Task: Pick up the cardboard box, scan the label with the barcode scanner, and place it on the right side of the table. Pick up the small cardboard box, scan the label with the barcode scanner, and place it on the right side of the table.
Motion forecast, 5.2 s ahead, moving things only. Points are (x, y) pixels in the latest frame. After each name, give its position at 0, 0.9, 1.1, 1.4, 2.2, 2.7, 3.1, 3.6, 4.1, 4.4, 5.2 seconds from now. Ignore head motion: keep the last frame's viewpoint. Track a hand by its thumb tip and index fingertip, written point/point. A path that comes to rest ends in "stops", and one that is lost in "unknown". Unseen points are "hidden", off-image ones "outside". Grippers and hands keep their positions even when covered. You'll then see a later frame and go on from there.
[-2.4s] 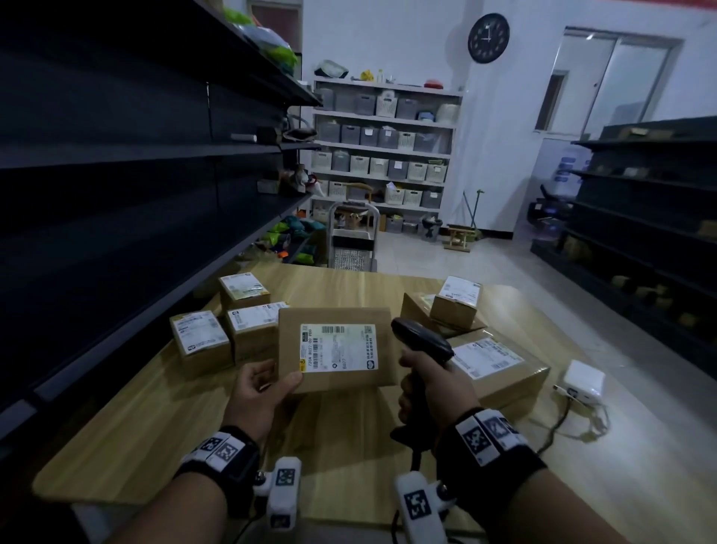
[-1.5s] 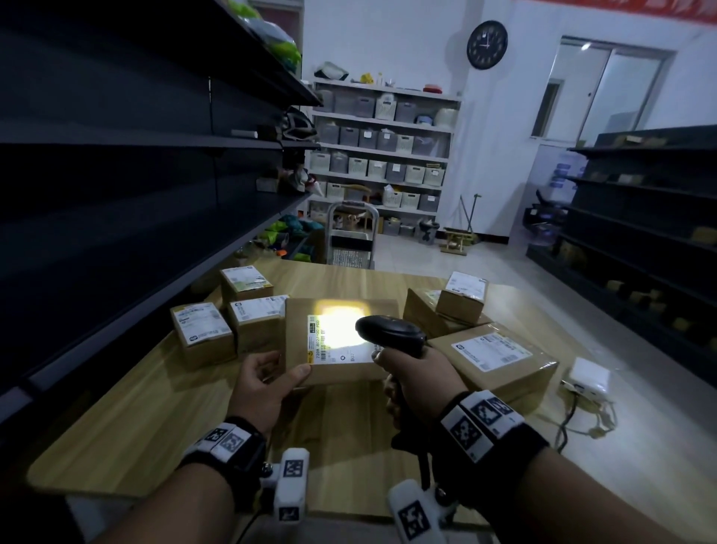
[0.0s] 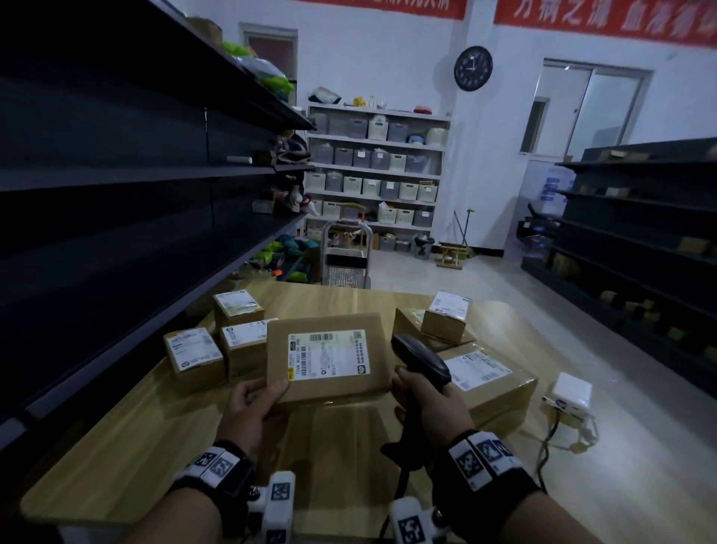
large cardboard box: (328, 358) (478, 340) stops
black barcode scanner: (420, 372) (590, 345) (602, 347) (608, 359) (383, 341) (357, 353) (362, 356) (357, 364) (376, 374) (360, 354) (358, 361)
small cardboard box: (245, 345) (245, 345) (245, 345) (245, 345) (245, 345) (263, 343) (277, 363) (297, 373) (311, 378) (301, 371) (301, 371)
left hand: (298, 380)/(276, 377) (429, 322)/(420, 344) (434, 326)/(423, 343) (409, 328)/(401, 349) (260, 316)/(258, 340) (266, 334)/(242, 334) (264, 343)/(239, 336) (306, 384)/(284, 365) (303, 383)/(282, 367) (298, 387)/(269, 361) (297, 387)/(271, 359)
right hand: (397, 370)/(403, 370) (568, 333)/(559, 331) (579, 334)/(570, 334) (575, 347)/(566, 363) (359, 341)/(355, 356) (336, 351)/(334, 357) (339, 353)/(337, 360) (333, 361)/(330, 367) (348, 371)/(347, 378) (340, 360)/(344, 375) (344, 382)/(349, 390)

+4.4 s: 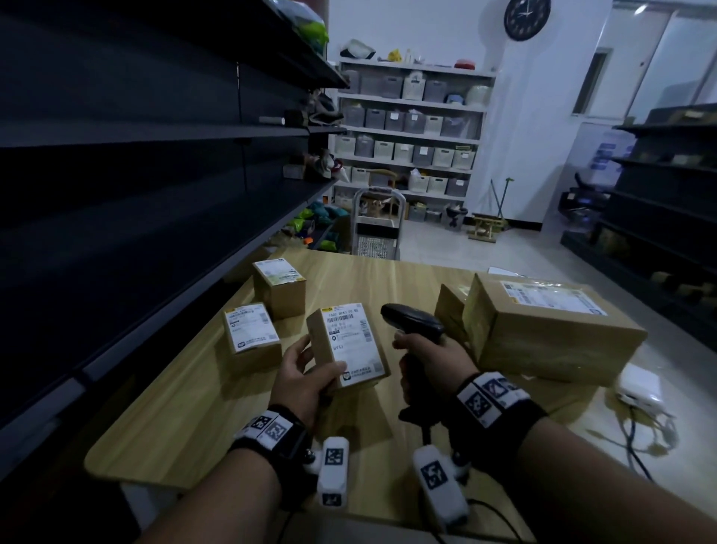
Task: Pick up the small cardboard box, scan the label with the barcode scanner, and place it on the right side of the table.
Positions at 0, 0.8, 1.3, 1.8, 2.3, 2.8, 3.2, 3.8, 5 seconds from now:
black barcode scanner: (414, 334) (415, 343) (411, 342) (409, 337) (408, 341) (441, 350) (473, 361) (445, 355) (399, 355)
small cardboard box: (347, 347) (347, 348) (347, 348) (345, 348) (346, 348) (367, 354) (421, 352) (426, 334) (426, 334)
small cardboard box: (253, 338) (253, 338) (253, 338) (253, 338) (253, 338) (253, 338) (253, 338) (253, 338) (315, 353)
left hand: (346, 363)/(313, 334) (345, 363)/(316, 332) (345, 364)/(317, 335) (349, 360)/(314, 333) (345, 364)/(315, 336) (352, 356)/(336, 351) (396, 340)/(384, 357) (369, 319)/(358, 317) (305, 360)/(295, 345)
right hand: (393, 340)/(396, 354) (400, 364)/(404, 372) (397, 364)/(402, 370) (395, 360)/(402, 372) (396, 363)/(399, 369) (419, 356)/(420, 353) (451, 367)/(446, 367) (425, 363)/(421, 367) (379, 358)/(382, 353)

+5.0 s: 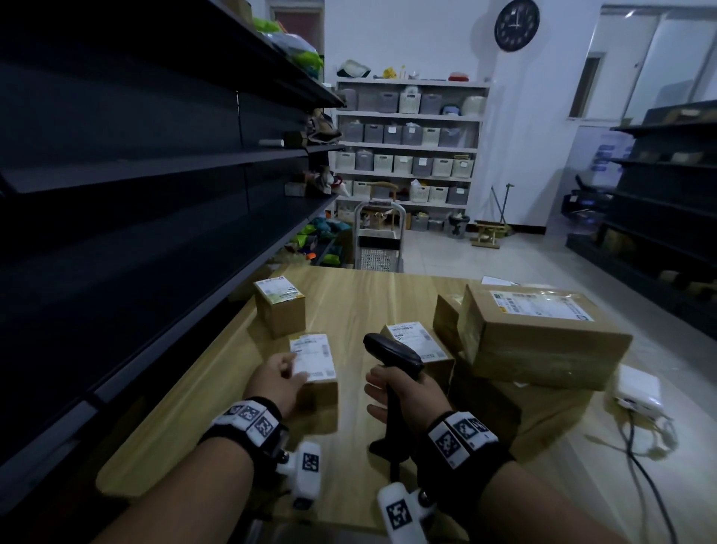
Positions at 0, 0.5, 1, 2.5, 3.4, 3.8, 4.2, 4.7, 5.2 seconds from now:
black barcode scanner: (393, 367) (390, 374) (378, 347) (375, 356) (426, 349) (466, 353) (452, 352) (369, 347) (370, 362)
small cardboard box: (313, 368) (337, 374) (321, 366) (318, 367) (354, 342) (408, 326) (417, 323) stops
left hand: (304, 375)/(295, 361) (339, 400)/(308, 365) (324, 404)/(306, 370) (324, 400)/(297, 369) (350, 360)/(337, 354) (408, 323)/(392, 333) (367, 314)/(362, 334) (306, 317)/(279, 293) (287, 332)/(276, 289)
right hand: (373, 371)/(377, 366) (371, 381)/(370, 378) (363, 363)/(367, 372) (358, 375)/(362, 379) (406, 360)/(406, 367) (443, 358)/(444, 363) (429, 355)/(425, 363) (351, 351)/(348, 356) (351, 362)/(350, 382)

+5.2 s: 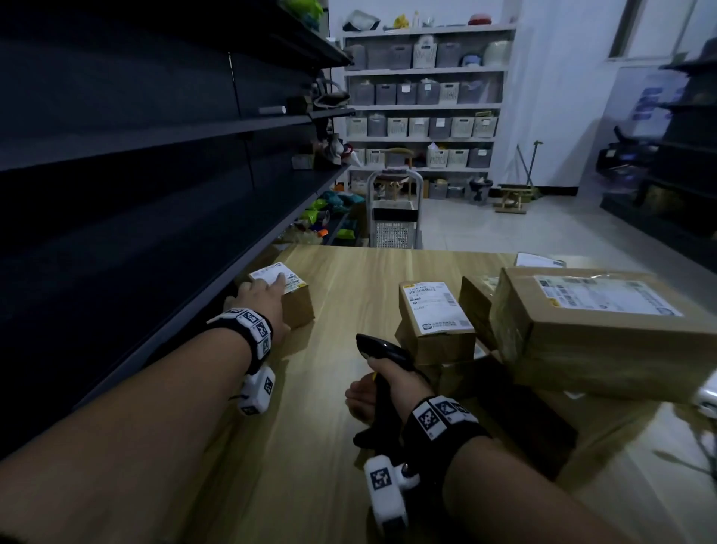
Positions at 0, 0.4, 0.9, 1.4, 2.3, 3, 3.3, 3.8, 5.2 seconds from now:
black barcode scanner: (384, 362) (385, 360) (395, 363) (400, 359) (399, 348) (382, 350) stops
small cardboard box: (283, 294) (290, 306) (315, 346) (316, 353) (323, 330) (302, 320) (303, 321) (307, 325) (291, 316)
left hand: (290, 326)/(277, 278) (299, 326)/(289, 306) (338, 373)/(319, 335) (290, 338)/(279, 349) (316, 343)/(292, 316) (302, 333)/(268, 306) (302, 335)/(274, 308) (298, 330)/(278, 311) (292, 342)/(261, 309)
right hand: (361, 363)/(361, 387) (364, 358)/(363, 382) (372, 355)/(363, 376) (380, 351)/(371, 371) (383, 339)/(373, 355) (363, 360)/(367, 370) (364, 362)/(366, 372) (363, 370)/(364, 379) (363, 367)/(373, 380)

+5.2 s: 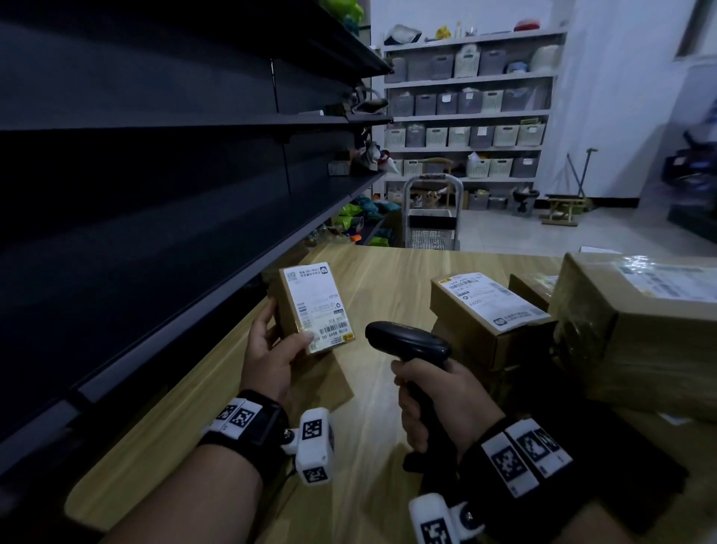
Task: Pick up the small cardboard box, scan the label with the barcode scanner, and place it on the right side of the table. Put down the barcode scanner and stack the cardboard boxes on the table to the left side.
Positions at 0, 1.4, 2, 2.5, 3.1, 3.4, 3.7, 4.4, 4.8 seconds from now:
black barcode scanner: (410, 351) (434, 329) (465, 340) outside hidden outside outside outside outside
small cardboard box: (313, 308) (382, 324) (396, 324) stops
left hand: (312, 336)/(281, 298) (361, 313)/(365, 327) (357, 322)/(357, 344) (528, 428)/(540, 463) outside outside outside outside outside
right hand: (390, 368)/(401, 383) (406, 339)/(397, 333) (434, 336)/(421, 344) (588, 373)/(558, 373) outside outside outside outside outside

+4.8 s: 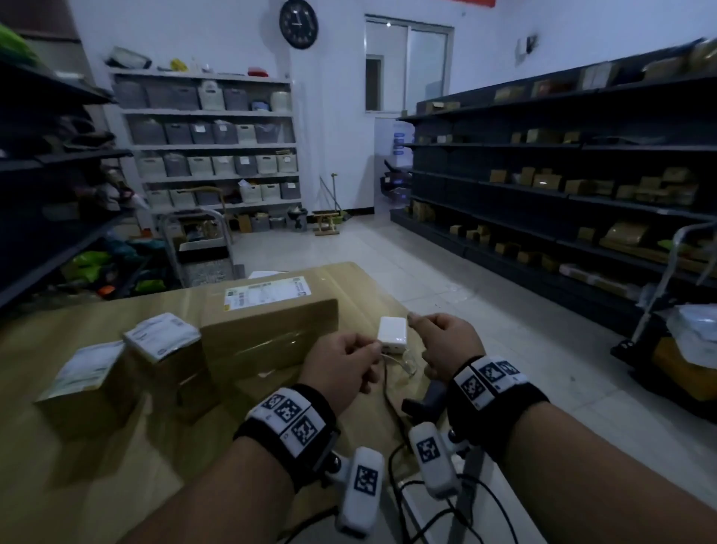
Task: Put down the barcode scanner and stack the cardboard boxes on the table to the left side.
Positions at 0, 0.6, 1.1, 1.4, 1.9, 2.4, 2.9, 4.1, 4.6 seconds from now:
large cardboard box: (269, 321) (274, 317) (209, 304) (73, 326) outside outside outside stops
large cardboard box: (269, 387) (269, 387) (269, 387) (269, 387) (269, 387) (269, 387) (269, 387) (277, 367) (295, 380)
left hand: (375, 347)/(380, 355) (172, 296)/(183, 295) (96, 302)/(123, 314) outside outside outside outside (227, 370)/(212, 350) (251, 390)/(245, 370)
right hand: (410, 315)/(414, 334) (327, 272)/(331, 295) (265, 267)/(273, 290) (136, 281)/(155, 297) outside outside outside (328, 327)/(325, 343) (321, 340)/(314, 357)

